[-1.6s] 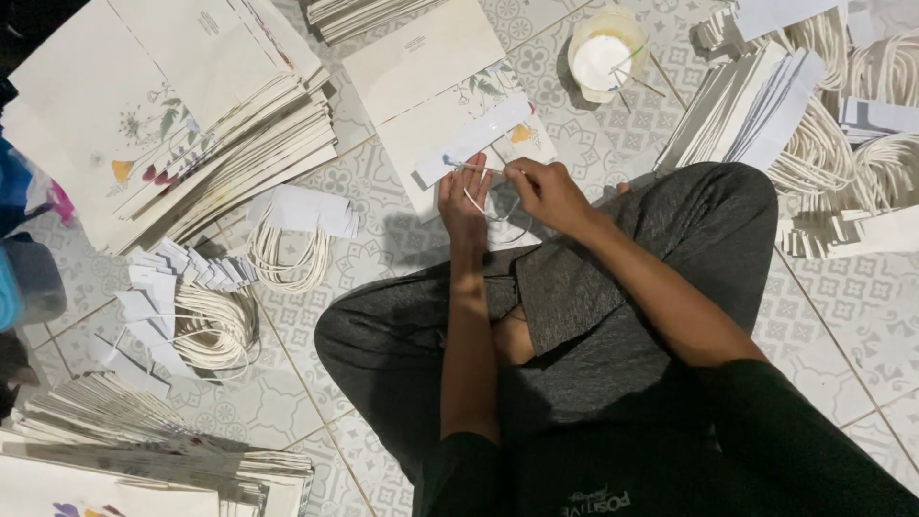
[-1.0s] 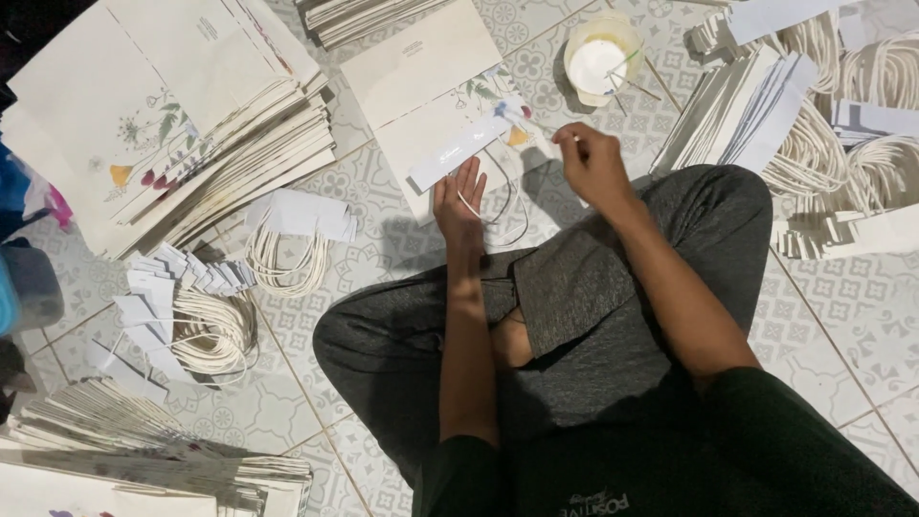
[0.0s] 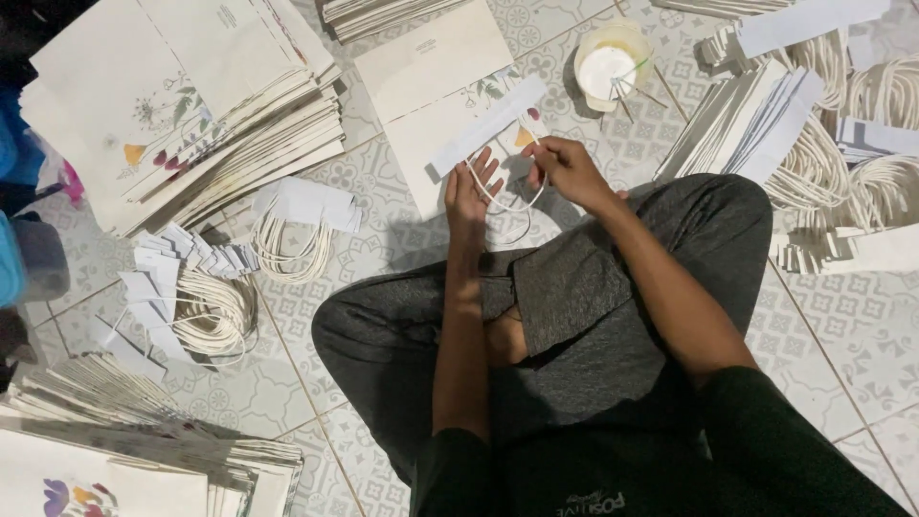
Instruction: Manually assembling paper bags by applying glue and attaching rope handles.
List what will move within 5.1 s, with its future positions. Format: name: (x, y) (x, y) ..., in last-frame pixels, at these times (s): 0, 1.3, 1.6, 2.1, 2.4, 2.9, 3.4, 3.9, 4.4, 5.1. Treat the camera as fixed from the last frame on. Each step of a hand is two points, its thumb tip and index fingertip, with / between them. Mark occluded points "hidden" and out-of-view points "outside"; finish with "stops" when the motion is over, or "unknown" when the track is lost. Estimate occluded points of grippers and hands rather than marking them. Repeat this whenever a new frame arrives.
floral paper bag: (451, 98) (376, 99) (424, 145) (438, 113) (436, 101) stops
rope handle with paper strip: (495, 148) (621, 57) (654, 51) (572, 85) (575, 84) (589, 78) (585, 75) (585, 79) (579, 82) (532, 196)
left hand: (456, 162)/(476, 153) (418, 185)/(408, 163) (515, 187)/(492, 156) (442, 230)/(426, 194) (447, 203)/(432, 188) (439, 206)/(431, 191) (432, 201)/(432, 190) (447, 206)/(438, 192) (426, 194)/(430, 195) (424, 178)/(426, 189)
right hand: (539, 150)/(525, 157) (575, 118)/(571, 100) (604, 105)/(599, 89) (549, 143)/(541, 130) (555, 143)/(545, 129) (560, 133)/(553, 119) (559, 131)/(558, 116) (563, 133)/(560, 119) (559, 136)/(558, 124) (577, 135)/(566, 138)

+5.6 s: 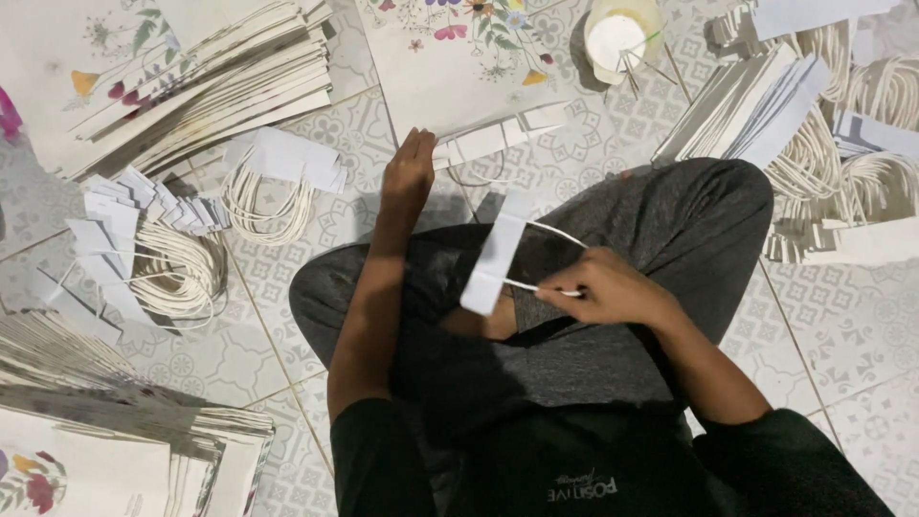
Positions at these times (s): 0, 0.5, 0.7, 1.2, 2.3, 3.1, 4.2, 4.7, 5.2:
floral paper bag: (457, 52) (456, 51) (458, 49) (461, 48) (463, 52) (465, 55) (461, 67) (464, 78) (464, 78)
rope handle with paper strip: (517, 258) (495, 160) (494, 170) (497, 162) (495, 157) (496, 162) (496, 172) (499, 177) (500, 167)
left hand: (437, 138)/(431, 137) (442, 139)/(436, 137) (444, 138)/(437, 136) (444, 139)/(440, 134) (448, 145)/(442, 144) (451, 148)/(444, 145) (455, 163)/(445, 151) (475, 176)/(480, 173) (509, 224)/(490, 203)
right hand: (546, 292)/(540, 301) (502, 199)/(506, 206) (499, 215)/(499, 217) (502, 203)/(507, 213) (551, 189)/(554, 180) (525, 168)/(532, 167) (532, 157)/(534, 160) (523, 170)/(527, 165) (524, 168)/(528, 165)

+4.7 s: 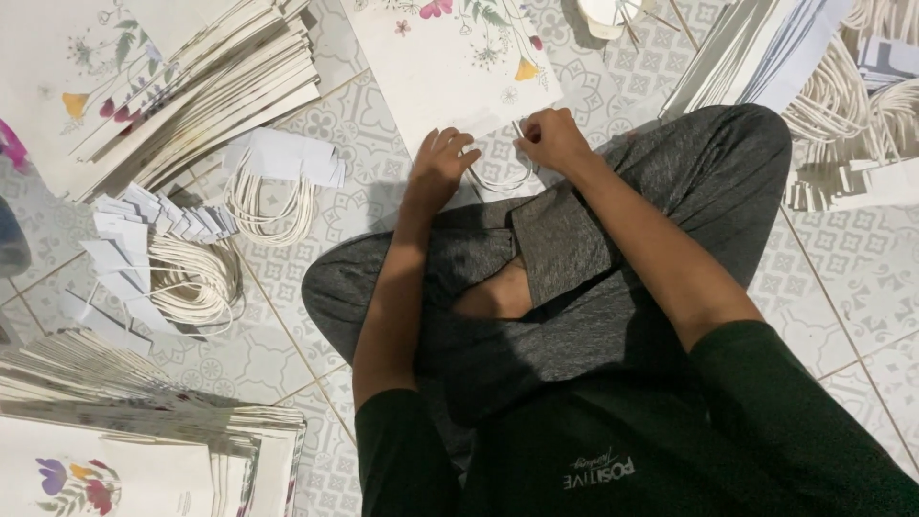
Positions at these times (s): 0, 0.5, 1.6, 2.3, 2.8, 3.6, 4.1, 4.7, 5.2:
floral paper bag: (448, 49) (448, 49) (448, 49) (448, 49) (451, 44) (446, 28) stops
left hand: (472, 156)/(477, 151) (510, 204)/(490, 182) (507, 193)/(495, 193) (512, 200)/(505, 190) (453, 150)/(438, 130) (454, 146)/(445, 133) (445, 144)/(444, 123) (445, 152)/(446, 116) (447, 150)/(458, 119)
right hand: (522, 144)/(526, 138) (522, 142)/(526, 138) (521, 141)/(525, 138) (521, 144)/(526, 140) (521, 142)/(525, 141) (514, 134)/(525, 129) (462, 157)/(449, 118) (498, 119)/(517, 91) (464, 149)/(459, 119)

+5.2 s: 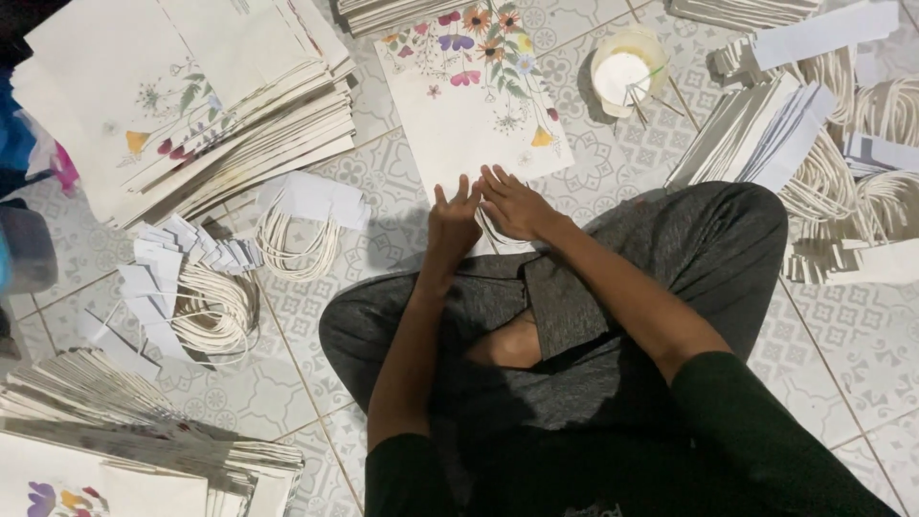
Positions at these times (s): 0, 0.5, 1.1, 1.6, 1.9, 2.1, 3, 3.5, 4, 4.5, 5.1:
floral paper bag: (472, 103) (472, 103) (474, 114) (479, 110) (416, 134) (444, 217) (453, 218) (486, 138) outside outside outside
rope handle with paper strip: (503, 227) (503, 227) (509, 224) (522, 252) (530, 244) (538, 234) (568, 200) (660, 84) outside hidden hidden
left hand: (465, 207)/(477, 180) (473, 207)/(488, 184) (474, 226)/(471, 202) (446, 225)/(442, 212) (368, 244)/(385, 216) (398, 255)/(375, 252) (432, 279)/(406, 271) (434, 254)/(401, 236) (379, 7)/outside outside (403, 76)/(387, 61)
right hand: (483, 205)/(479, 180) (497, 202)/(490, 182) (546, 160)/(565, 140) (539, 167)/(546, 154) (534, 231)/(512, 234) (543, 279)/(533, 275) (546, 244)/(554, 227) (602, 193)/(623, 149) outside outside outside

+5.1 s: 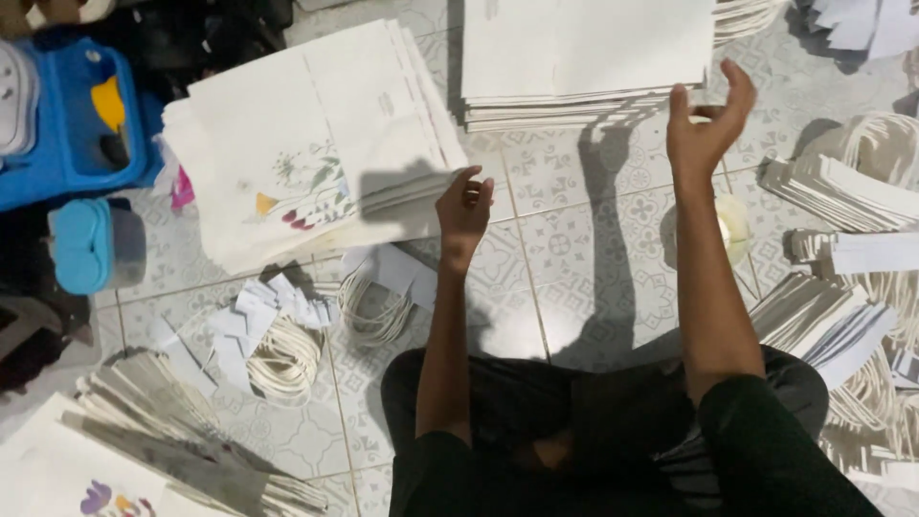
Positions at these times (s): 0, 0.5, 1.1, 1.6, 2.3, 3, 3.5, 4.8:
floral paper bag: (302, 136) (302, 136) (316, 144) (379, 201) (558, 242) (550, 209) stops
left hand: (488, 185)/(479, 170) (371, 273)/(369, 269) (273, 227)/(239, 235) (311, 302)/(307, 293) (584, 373)/(582, 371) (492, 320)/(477, 305) (388, 326)/(381, 324) (461, 313)/(457, 315)
right hand: (673, 91)/(718, 66) (395, 189)/(391, 184) (361, 193)/(358, 189) (441, 231)/(434, 227) (615, 312)/(646, 288) (607, 306)/(612, 307) (534, 344)/(532, 337) (485, 283)/(486, 269)

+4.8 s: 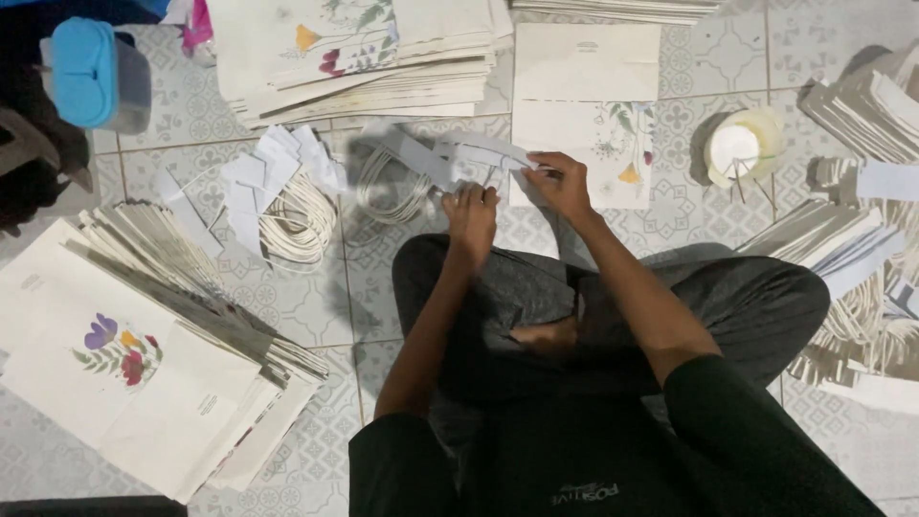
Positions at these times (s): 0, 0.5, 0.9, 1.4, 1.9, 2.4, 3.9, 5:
rope handle with paper strip: (488, 155) (528, 185) (507, 188) (501, 184) (567, 149) (628, 191) (642, 176) (645, 178)
rope handle with paper strip: (467, 175) (532, 188) (524, 197) (530, 183) stops
thin glue stick: (738, 181) (738, 181) (738, 181) (738, 181) (753, 170) (763, 170) (765, 175) (773, 177)
left hand: (495, 197)/(491, 198) (513, 190)/(498, 182) (485, 179)/(483, 191) (474, 175)/(478, 185) (551, 161)/(552, 147) (608, 175)/(618, 189) (614, 175)/(624, 180) (620, 179)/(628, 179)
right hand: (523, 170)/(527, 155) (565, 196)/(572, 164) (568, 196)/(573, 165) (673, 183)/(676, 167) (756, 177)/(767, 181) (765, 181)/(768, 182) (781, 191)/(779, 191) (786, 193)/(784, 198)

